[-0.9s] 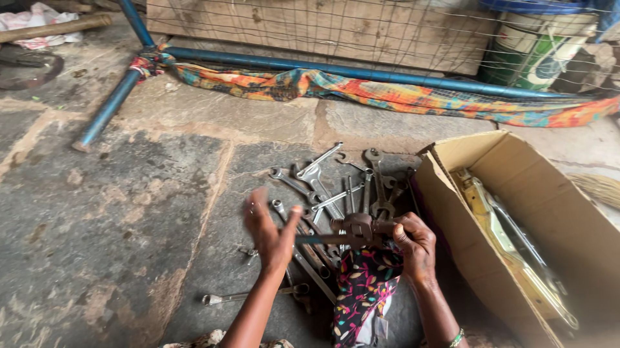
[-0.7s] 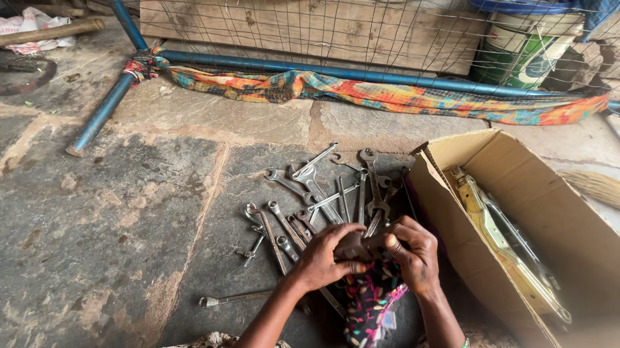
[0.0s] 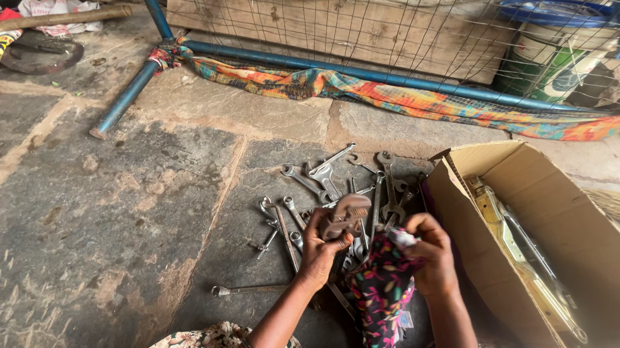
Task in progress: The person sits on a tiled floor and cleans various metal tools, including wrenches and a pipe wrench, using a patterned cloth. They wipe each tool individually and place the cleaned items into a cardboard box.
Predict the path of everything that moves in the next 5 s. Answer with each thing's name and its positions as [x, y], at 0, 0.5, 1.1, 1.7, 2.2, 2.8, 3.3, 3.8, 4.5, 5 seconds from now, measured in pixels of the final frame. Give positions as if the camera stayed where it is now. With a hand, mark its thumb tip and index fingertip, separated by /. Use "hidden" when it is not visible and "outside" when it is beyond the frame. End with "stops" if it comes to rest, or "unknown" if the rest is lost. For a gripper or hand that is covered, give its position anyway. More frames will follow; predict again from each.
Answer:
rusty pipe wrench: [343, 220] [352, 225] [361, 230] [358, 229] [364, 230] [340, 219] [347, 226] [346, 226] [352, 230] [346, 238]
black cloth with pink floral pattern: [384, 283] [370, 291] [368, 302] [364, 301] [370, 303] [379, 285] [380, 248] [362, 260] [366, 257] [364, 264]
left hand: [354, 236]/[341, 216] [365, 240]/[351, 217] [367, 243]/[360, 224] [362, 240]/[356, 222] [367, 243]/[361, 225] [351, 229]/[338, 215] [357, 237]/[349, 222] [352, 242]/[346, 222] [361, 242]/[353, 226] [351, 250]/[344, 236]
right hand: [412, 247]/[412, 233] [379, 236]/[383, 225] [375, 247]/[376, 247] [373, 238]/[375, 229] [392, 241]/[387, 227] [368, 281]/[355, 241] [397, 238]/[406, 225] [370, 252]/[362, 227] [375, 249]/[376, 220] [374, 246]/[377, 227]

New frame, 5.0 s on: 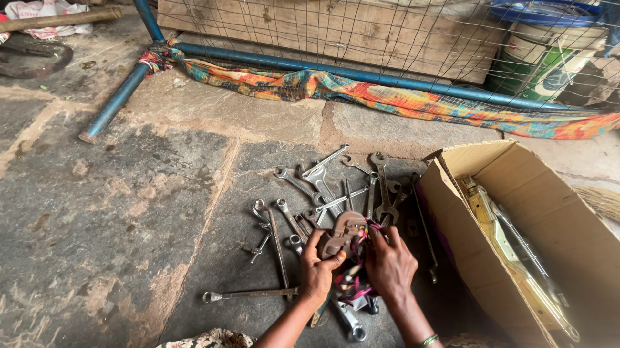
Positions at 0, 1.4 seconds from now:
rusty pipe wrench: [339, 240] [339, 258]
black cloth with pink floral pattern: [358, 266] [361, 231]
left hand: [345, 252]/[338, 238] [332, 234]/[347, 242]
right hand: [368, 247]/[370, 228] [368, 257]/[358, 231]

